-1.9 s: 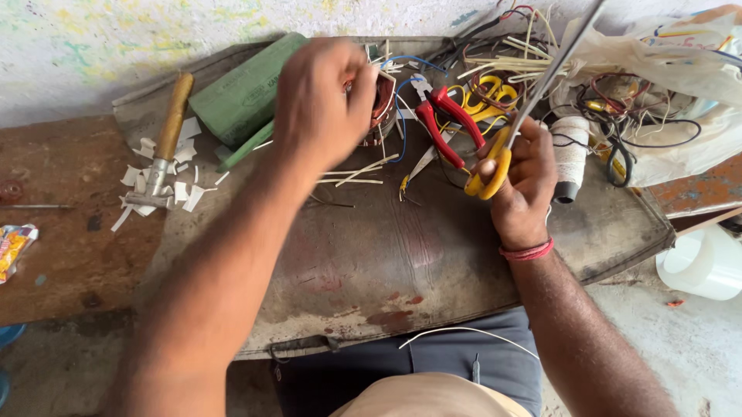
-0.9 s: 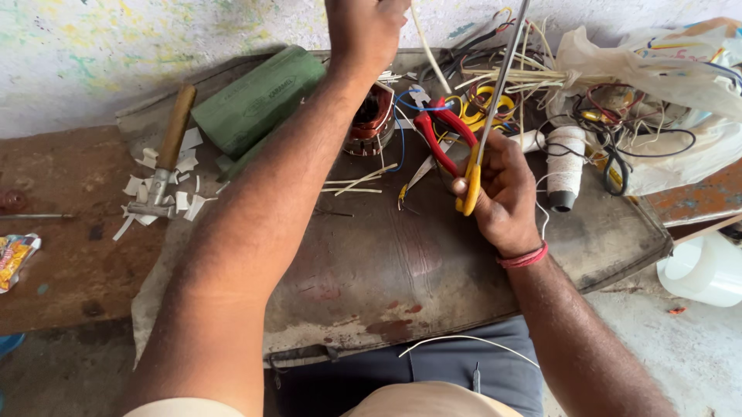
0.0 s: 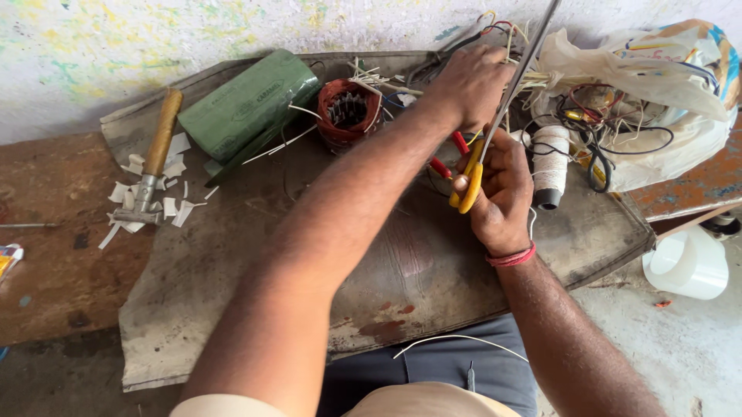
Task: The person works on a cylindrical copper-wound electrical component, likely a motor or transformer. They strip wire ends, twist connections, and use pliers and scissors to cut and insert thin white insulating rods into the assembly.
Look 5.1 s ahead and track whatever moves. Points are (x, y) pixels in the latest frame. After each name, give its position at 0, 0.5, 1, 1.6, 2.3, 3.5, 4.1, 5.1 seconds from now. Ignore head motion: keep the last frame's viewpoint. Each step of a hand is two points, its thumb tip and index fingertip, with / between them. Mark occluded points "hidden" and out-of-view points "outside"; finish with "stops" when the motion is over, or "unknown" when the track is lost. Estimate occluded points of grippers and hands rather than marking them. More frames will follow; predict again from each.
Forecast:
large yellow-handled scissors: (492, 133) (501, 129) (549, 125) (490, 136) (451, 146) (453, 145) (449, 147) (445, 183)
bundle of cream insulating sleeves: (527, 79) (521, 40) (495, 48) (479, 64) (450, 66) (448, 97) stops
white plastic bag of wires: (641, 104) (642, 93) (628, 88) (600, 113) stops
thick cream insulating sleeve: hidden hidden hidden hidden (398, 29) (406, 48) (400, 52) (338, 83)
left hand: (489, 95)/(509, 68) (490, 51)/(494, 55) (465, 70)/(476, 53) (466, 60)/(473, 44) (402, 31)/(411, 32) (428, 48)/(428, 42) (423, 54)/(426, 48) (239, 98)/(241, 90)
right hand: (456, 176)/(480, 131) (467, 164)/(493, 128) (505, 152)/(546, 116) (485, 189)/(473, 133) (502, 176)/(439, 152) (457, 191)/(443, 146) (459, 191)/(443, 153) (443, 226)/(451, 172)

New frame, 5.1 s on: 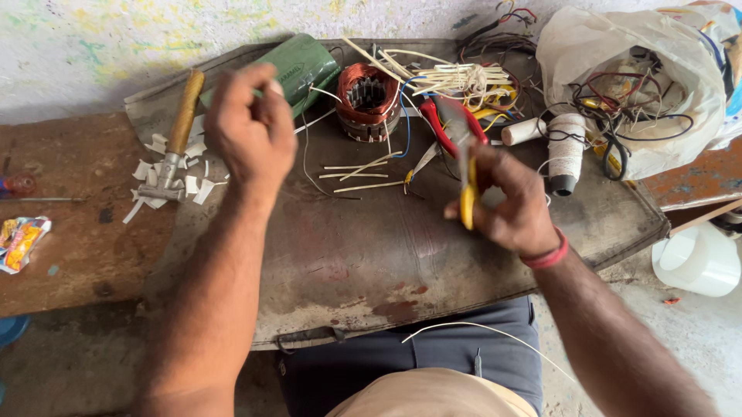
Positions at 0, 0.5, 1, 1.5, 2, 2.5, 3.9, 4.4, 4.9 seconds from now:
large yellow-handled scissors: (466, 162) (426, 191) (430, 191) (430, 191) (430, 191) (441, 143) (516, 106) stops
bundle of cream insulating sleeves: (464, 79) (464, 79) (438, 75) (619, 59) (623, 52) stops
thin cream insulating sleeve: (370, 166) (370, 166) (370, 166) (370, 166) (370, 166) (370, 166) (362, 139) (358, 89) (361, 84)
thin copper lead wire: (305, 156) (324, 117) (326, 132) (330, 135) (326, 136) (326, 109) hidden (370, 133) (375, 126)
left hand: (268, 74)/(271, 66) (277, 96)/(277, 88) (292, 103)/(292, 95) (298, 102)/(297, 96) (299, 110)/(306, 95) (303, 114)/(321, 94) (317, 126)/(328, 118) (376, 141)/(361, 133) (370, 137)/(364, 128)
right hand: (463, 205)/(473, 151) (463, 229)/(459, 213) (467, 82)/(454, 60) (657, 64)/(663, 53) (500, 136)/(494, 110) (456, 157)/(451, 139) (373, 192)/(384, 176) (376, 127)/(390, 128) (376, 128)/(381, 129)

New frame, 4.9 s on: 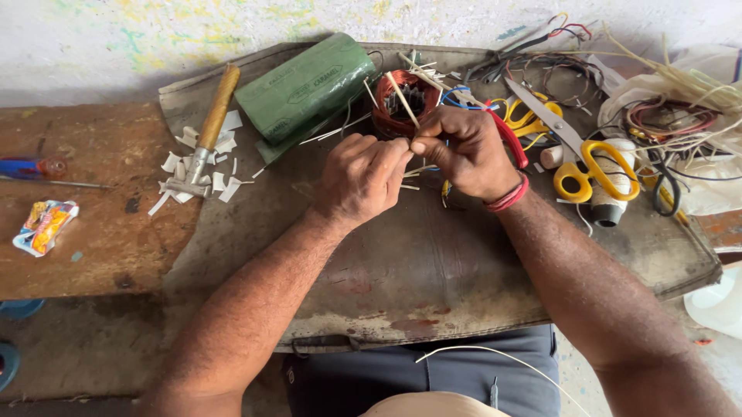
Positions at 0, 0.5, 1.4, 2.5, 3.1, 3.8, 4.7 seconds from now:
thin cream insulating sleeve: (403, 101) (417, 93) (465, 112) (468, 114) (464, 119) (463, 119) (420, 135)
left hand: (407, 154)/(402, 145) (402, 149)/(401, 143) (406, 150)/(400, 146) (403, 146)/(396, 140) (404, 148)/(397, 144) (408, 152)/(399, 150) (394, 143)/(389, 137)
right hand: (414, 145)/(419, 147) (439, 124)/(453, 138) (435, 132)/(442, 121) (440, 128)/(438, 120) (433, 138)/(428, 132) (426, 143)/(423, 139) (437, 136)/(434, 131)

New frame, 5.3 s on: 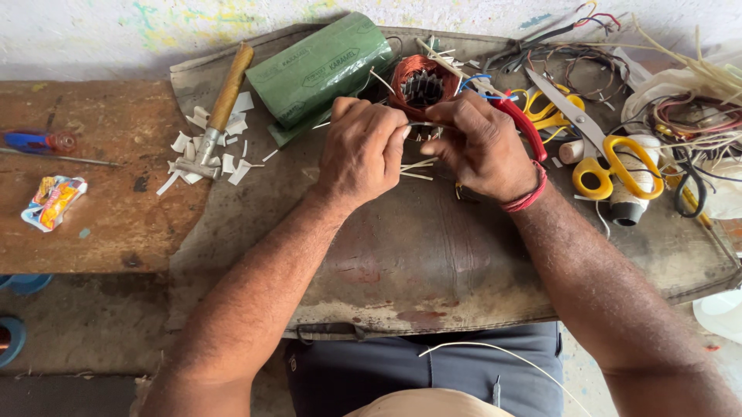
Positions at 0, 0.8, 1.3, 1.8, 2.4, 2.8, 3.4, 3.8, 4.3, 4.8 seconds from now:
right hand: (433, 139)/(436, 116) (445, 128)/(446, 122) (438, 139)/(443, 124) (437, 135)/(437, 118) (439, 133)/(436, 115) (439, 135)/(437, 126) (450, 121)/(452, 116) (437, 140)/(443, 117) (433, 141)/(433, 138) (446, 128)/(439, 121)

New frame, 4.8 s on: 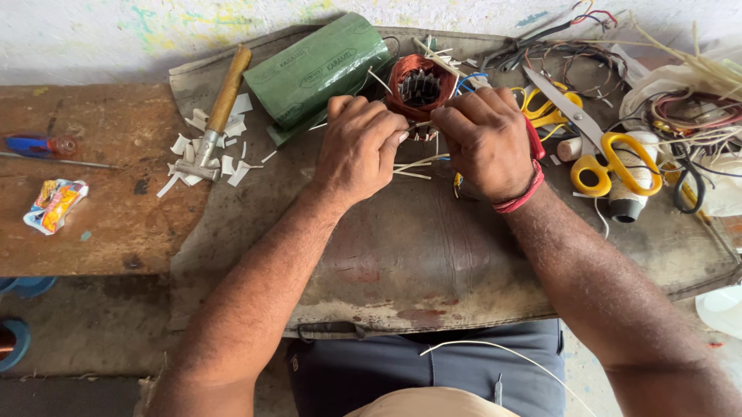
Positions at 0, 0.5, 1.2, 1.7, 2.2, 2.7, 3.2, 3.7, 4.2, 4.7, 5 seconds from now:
thin cream insulating sleeve: (422, 124) (419, 138) (427, 133) (422, 138) (433, 133) (423, 126) (422, 135) (424, 140) (415, 131) (421, 134) (423, 137)
left hand: (401, 130)/(401, 131) (401, 137)/(403, 140) (416, 134)/(411, 131) (413, 140)/(412, 140) (416, 141)/(424, 121) (407, 139)/(404, 122) (416, 138)/(409, 142) (414, 141)/(414, 139) (392, 129)/(390, 134) (410, 138)/(403, 138) (415, 141)/(409, 144)
right hand: (443, 126)/(436, 120) (428, 132)/(442, 132) (444, 136)/(442, 129) (431, 143)/(432, 138) (430, 138)/(439, 133) (439, 130)/(450, 125) (431, 138)/(430, 133) (426, 145)/(432, 142) (437, 135)/(448, 128) (437, 134)/(435, 127) (436, 136)/(435, 130)

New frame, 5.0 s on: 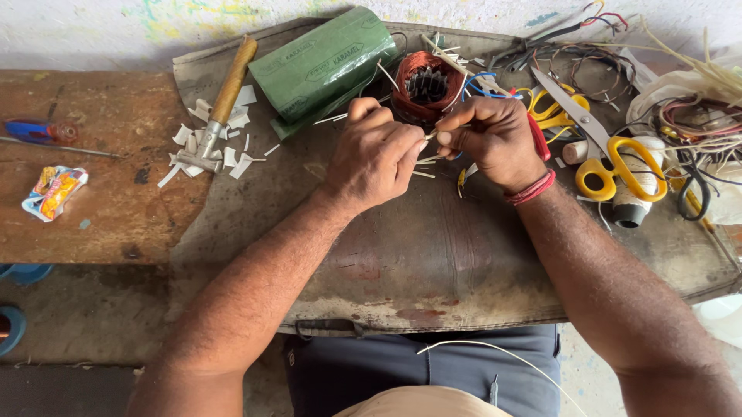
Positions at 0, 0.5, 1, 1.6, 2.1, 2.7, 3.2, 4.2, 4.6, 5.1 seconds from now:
thin cream insulating sleeve: (430, 136) (431, 135) (425, 128) (426, 137) (435, 132) (419, 126) (425, 120) (423, 131) (419, 137) (418, 138)
left hand: (423, 139)/(417, 142) (427, 144)/(425, 126) (400, 136)/(397, 138) (421, 138)/(416, 140) (421, 140)/(428, 119) (392, 126)/(391, 130) (400, 125)/(397, 127) (397, 128)/(395, 139) (400, 133)/(397, 141) (402, 134)/(397, 144)
right hand: (443, 135)/(442, 129) (439, 140)/(442, 130) (448, 127)/(458, 122) (435, 140)/(434, 134) (432, 138)/(439, 131) (439, 133)/(445, 132) (448, 124)/(456, 123) (442, 134)/(441, 125) (436, 141)/(434, 132) (437, 145)/(435, 138)

